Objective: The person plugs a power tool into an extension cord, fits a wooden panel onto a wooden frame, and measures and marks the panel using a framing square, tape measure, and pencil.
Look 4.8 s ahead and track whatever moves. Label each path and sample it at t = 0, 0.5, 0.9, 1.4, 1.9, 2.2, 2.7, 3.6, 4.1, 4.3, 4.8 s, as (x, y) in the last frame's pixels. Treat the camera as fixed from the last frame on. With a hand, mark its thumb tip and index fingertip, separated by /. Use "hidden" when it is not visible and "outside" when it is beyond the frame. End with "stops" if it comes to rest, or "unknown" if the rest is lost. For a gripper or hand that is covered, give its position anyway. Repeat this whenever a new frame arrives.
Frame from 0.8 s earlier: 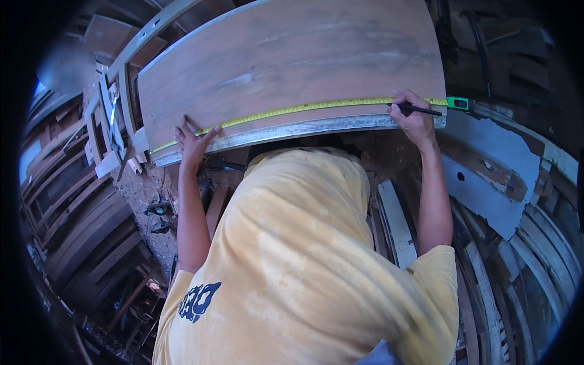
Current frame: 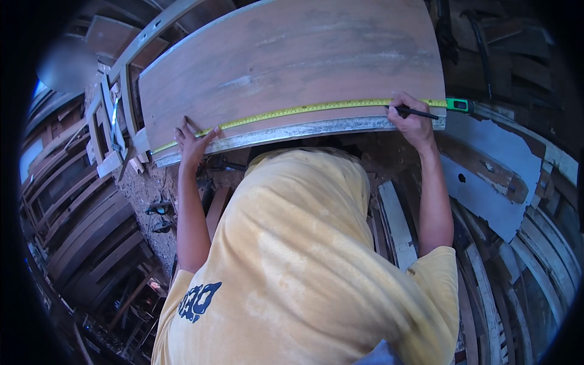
green tape measure with yellow blade: (459, 105) (459, 105) (459, 105) (457, 98) (455, 83) (442, 32) (428, 7) outside (435, 7) stops
black pencil: (414, 111) (414, 112) (457, 116) (480, 113) (483, 105) (481, 59) (471, 29) (458, 16) (398, 7) (396, 9) (398, 15)
right hand: (392, 109)/(395, 109) (392, 109)/(395, 109) (434, 92)/(433, 88) (456, 103)/(465, 91) (455, 93)/(464, 82) (451, 47)/(461, 40) (452, 22)/(459, 20) (440, 9)/(446, 2) (373, 6)/(376, 6) (371, 9)/(374, 8) (373, 13)/(377, 13)

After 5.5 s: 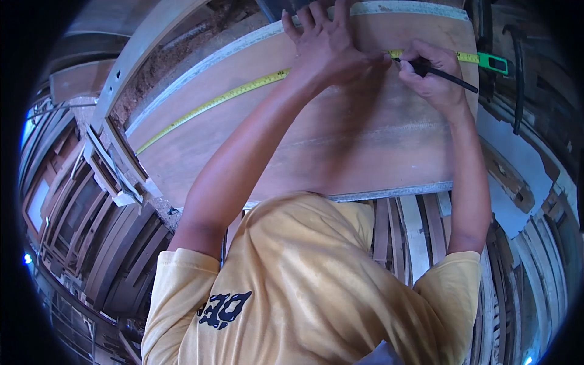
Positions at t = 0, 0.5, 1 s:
black pencil: (440, 74) (442, 74) (521, 76)
left hand: (385, 55)/outside (384, 54)/outside (329, 68)/(290, 24)
right hand: (406, 65)/(411, 63) (407, 64)/(410, 60) (498, 57)/(512, 50)

